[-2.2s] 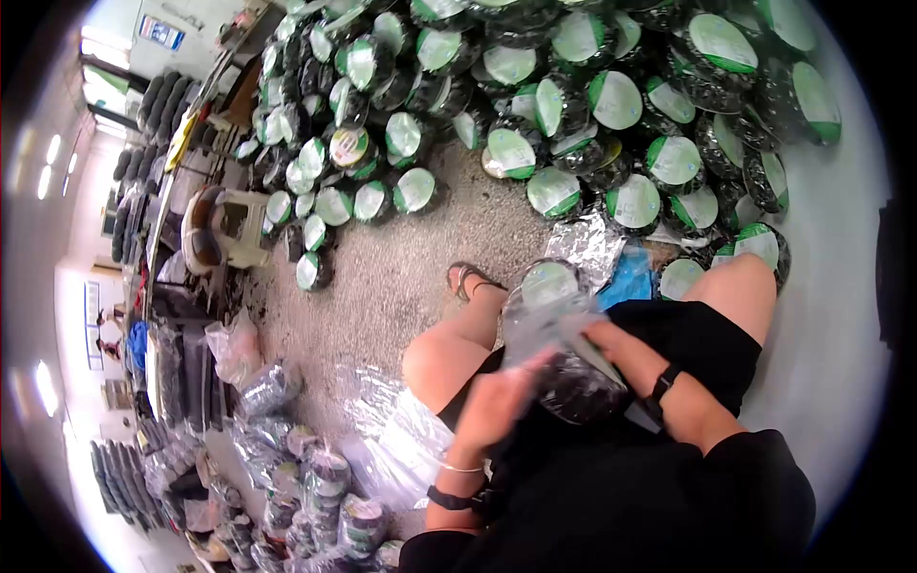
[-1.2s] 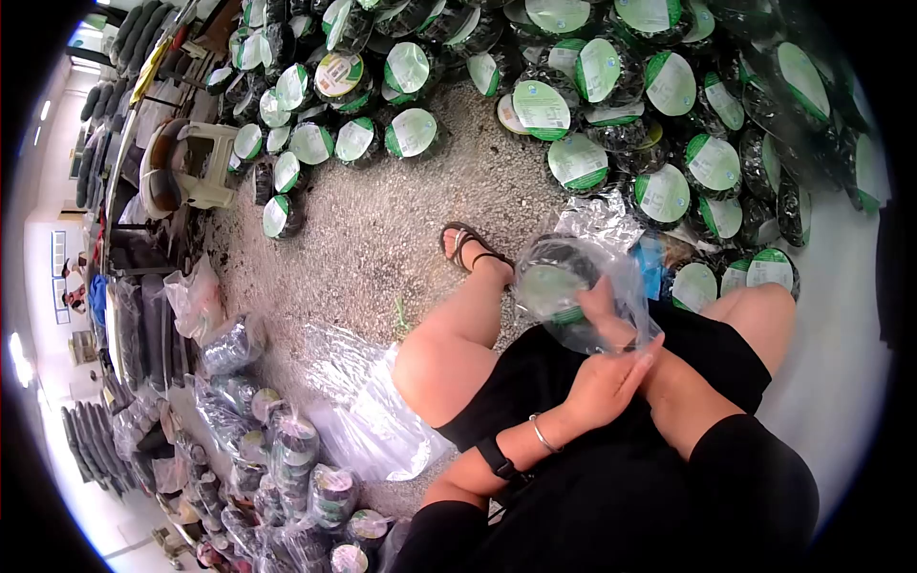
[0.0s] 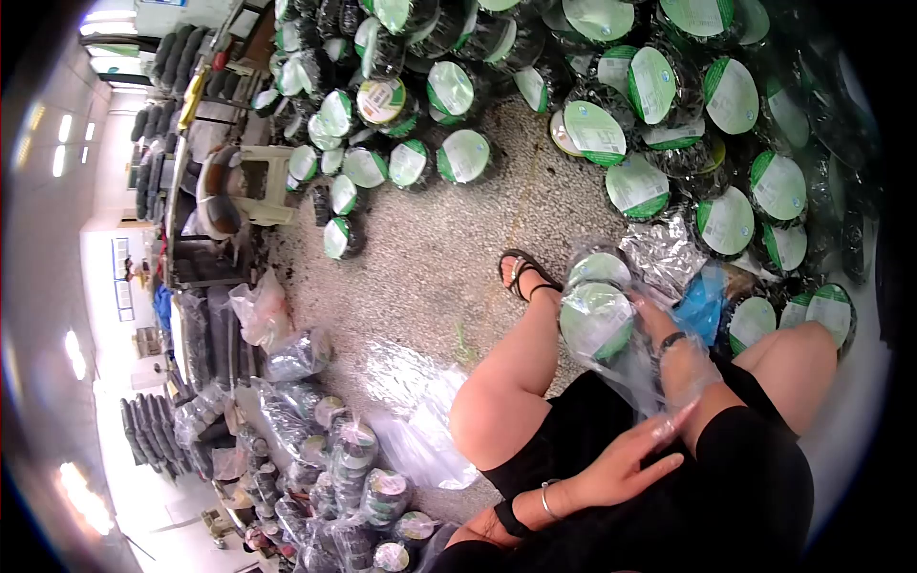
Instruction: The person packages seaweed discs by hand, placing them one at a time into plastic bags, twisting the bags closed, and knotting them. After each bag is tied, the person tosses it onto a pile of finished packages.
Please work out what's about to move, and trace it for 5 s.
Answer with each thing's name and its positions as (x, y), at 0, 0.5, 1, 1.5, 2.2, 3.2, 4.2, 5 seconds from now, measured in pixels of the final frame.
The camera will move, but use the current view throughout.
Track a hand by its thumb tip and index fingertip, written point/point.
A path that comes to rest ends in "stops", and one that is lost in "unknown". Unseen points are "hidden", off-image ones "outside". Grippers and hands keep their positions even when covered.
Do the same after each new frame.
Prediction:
clear plastic bag: (630, 337) (689, 373) (653, 304) (698, 327) (686, 549) (684, 556) (745, 501) (654, 468)
green-labeled seaweed disc: (596, 322) (589, 317) (592, 280) (619, 333) (630, 360) (652, 367) hidden hidden
left hand: (678, 458)/(693, 401) (736, 485)/(759, 447) (674, 396)/(674, 369) (764, 435)/(763, 441) unknown
right hand: (624, 294)/(622, 294) (626, 301)/(620, 295) (614, 293)/(632, 280) (631, 310)/(626, 300) (680, 346)/(658, 335) (680, 377)/(675, 358) unknown

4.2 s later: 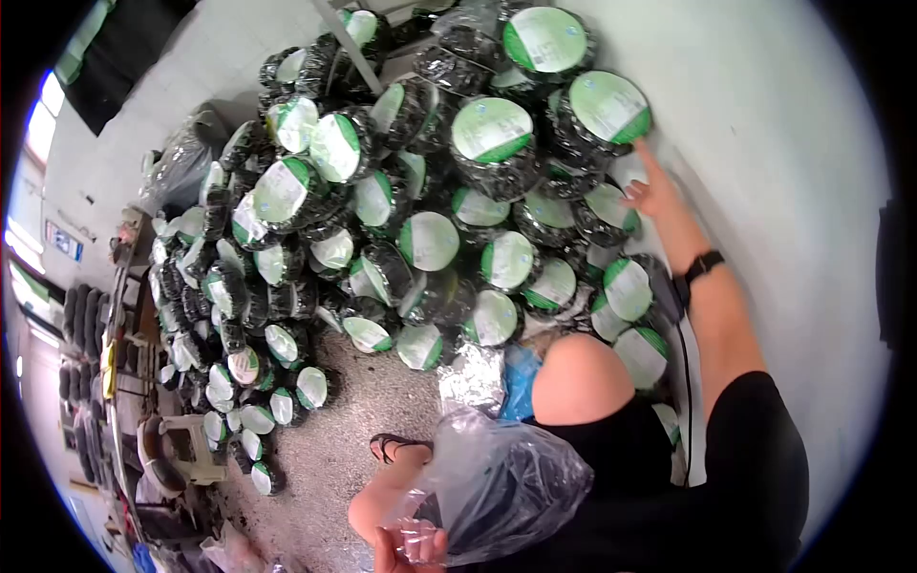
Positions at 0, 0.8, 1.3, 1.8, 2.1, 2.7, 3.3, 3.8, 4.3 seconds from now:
clear plastic bag: (499, 484) (450, 504) (357, 473) (372, 455) (424, 476) (427, 445) (425, 522) (434, 566) outside
green-labeled seaweed disc: (606, 113) (470, 466) (337, 450) (346, 448) hidden hidden hidden hidden hidden
green-labeled seaweed disc: (384, 272) (384, 272) (384, 272) (407, 333) (478, 475) (444, 429) hidden hidden hidden
green-labeled seaweed disc: (493, 140) (493, 140) (493, 140) (493, 140) (493, 140) (493, 140) (458, 474) (429, 554) outside
left hand: (372, 515)/(391, 510) (481, 547)/(494, 523) (312, 494)/(317, 474) (328, 473)/(338, 446) (428, 524)/(444, 507) (340, 486)/(353, 458) (385, 552)/(401, 519) outside/(372, 549) outside
right hand: (625, 157)/(623, 162) (494, 458)/(502, 452) (382, 389)/(382, 366) (426, 336)/(420, 322) (472, 450)/(466, 455) (512, 147)/(514, 164) (492, 495)/(477, 467) (503, 507)/(479, 490) (554, 524)/(560, 522)

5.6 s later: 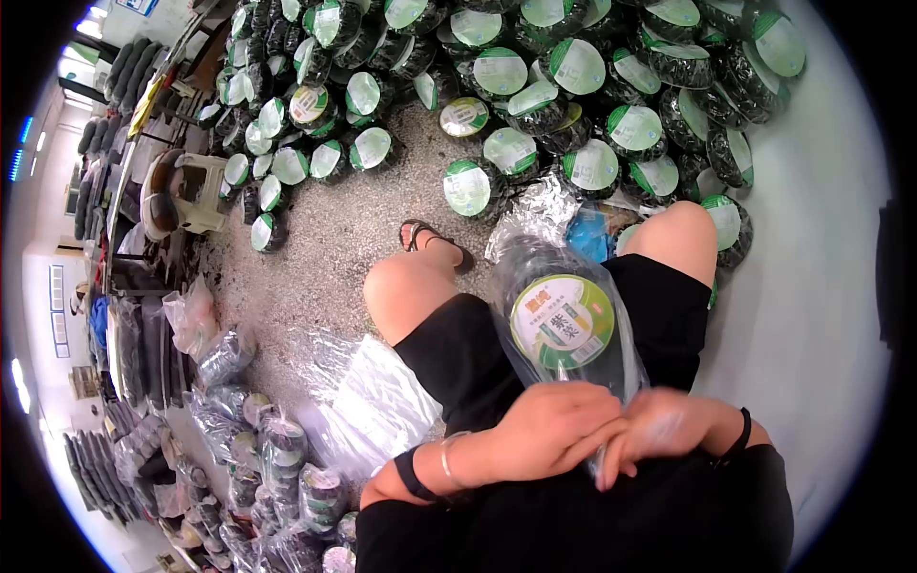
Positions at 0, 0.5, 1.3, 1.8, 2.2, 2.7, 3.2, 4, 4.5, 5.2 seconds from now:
clear plastic bag: (566, 327) (569, 307) (572, 283) (539, 291) (526, 286) (556, 299) (527, 274) (454, 338) (527, 285) (308, 532)
green-labeled seaweed disc: (563, 322) (560, 299) (568, 279) (542, 297) (524, 290) (544, 284) (526, 276) hidden hidden hidden
left hand: (619, 432)/(598, 422) (626, 418)/(625, 406) (571, 340)/(557, 356) (610, 358)/(599, 352) (591, 347)/(599, 314) (506, 306)/(504, 303) (475, 279)/(483, 275) (309, 419)/(313, 387) (379, 322)/(363, 319) (353, 512)/(351, 523)
right hand: (626, 444)/(607, 462) (619, 417)/(615, 407) (660, 320)/(656, 358) (613, 388)/(603, 380) (604, 353)/(605, 353) (620, 330)/(642, 329) (650, 287)/(641, 284) (612, 204)/(575, 200) (693, 203)/(673, 183) (457, 256)/(445, 247)

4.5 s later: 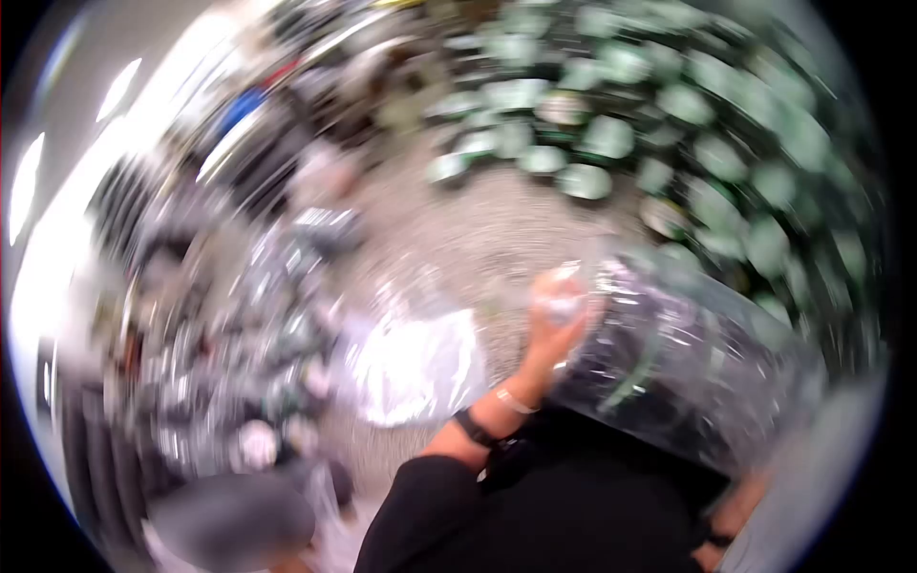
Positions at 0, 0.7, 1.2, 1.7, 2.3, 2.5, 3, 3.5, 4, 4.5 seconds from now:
clear plastic bag: (681, 358) (260, 402) (260, 402) (260, 402) hidden hidden hidden hidden hidden hidden
clear plastic bag: hidden (416, 362) (426, 336) (501, 223) (656, 339) (712, 355) (710, 337) (717, 308) (694, 358) (738, 328)
green-labeled seaweed disc: hidden hidden hidden hidden hidden hidden hidden hidden (642, 353) (713, 300)
left hand: (592, 305)/(580, 293) (332, 424)/(319, 431) (489, 347)/(484, 355) (573, 202)/(555, 220) (658, 359)/(661, 362) (666, 339)/(678, 345) (668, 339)/(665, 349) (662, 314)/(678, 329) (658, 417)/(651, 413) (676, 422)/(699, 393)
right hand: (787, 384)/(782, 365) (642, 308)/(638, 296) (650, 305)/(650, 302) (617, 207)/(605, 206) (723, 375)/(722, 380) (738, 384)/(738, 405) unknown

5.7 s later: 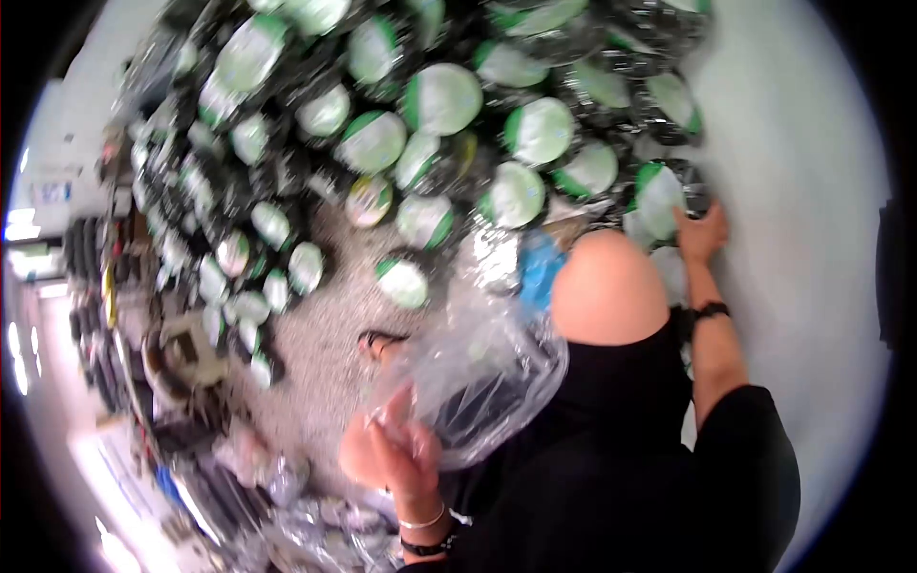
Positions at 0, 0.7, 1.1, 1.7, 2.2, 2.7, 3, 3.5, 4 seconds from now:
clear plastic bag: (476, 384) (435, 409) (354, 378) (393, 401) (402, 410) (426, 383) (393, 347) (400, 401) (406, 386)
green-labeled seaweed disc: (666, 201) (473, 352) (351, 367) (379, 368) hidden hidden hidden hidden hidden
green-labeled seaweed disc: (405, 281) (405, 281) (405, 281) (413, 308) (359, 320) (445, 370) (365, 344) hidden hidden
green-labeled seaweed disc: (423, 162) (423, 162) (423, 162) (423, 162) (423, 162) (423, 162) (423, 162) (431, 426) (398, 383)
left hand: (362, 420)/(406, 386) (454, 463)/(484, 444) (339, 412)/(366, 400) (362, 408)/(396, 398) (342, 408)/(366, 386) (408, 428)/(443, 416) (349, 391)/(393, 385) (348, 408)/(379, 388) (362, 421)/(411, 399)
right hand: (679, 211)/(720, 202) (484, 349)/(496, 328) (352, 300)/(355, 265) (418, 302)/(441, 268) (387, 316)/(390, 296) (462, 366)/(465, 347) (399, 173)/(434, 175) (442, 379)/(424, 368) (469, 393)/(456, 348)

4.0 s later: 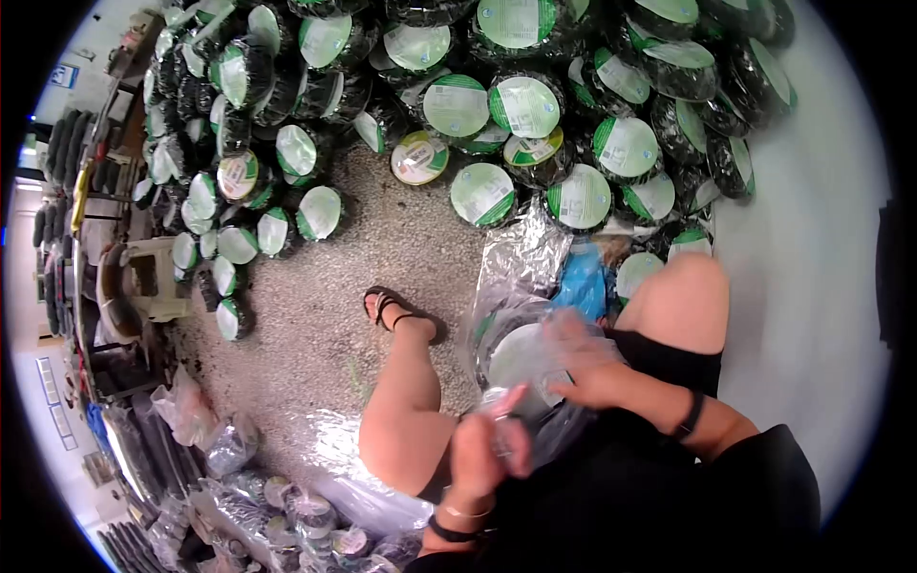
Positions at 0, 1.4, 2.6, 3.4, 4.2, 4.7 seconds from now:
clear plastic bag: (533, 370) (600, 548) outside (638, 509) (642, 484) (595, 476)
green-labeled seaweed disc: hidden (565, 534) (642, 571) (633, 512) (642, 486) (601, 482)
left hand: (469, 413)/(522, 387) (498, 566)/(528, 538) outside (676, 551)/(715, 528) (647, 549)/(644, 546) (645, 548)/(639, 540)
right hand: (551, 387)/(545, 335) (701, 525)/(711, 518) outside (682, 536)/(681, 548) (683, 524)/(679, 509) (658, 528)/(656, 529)

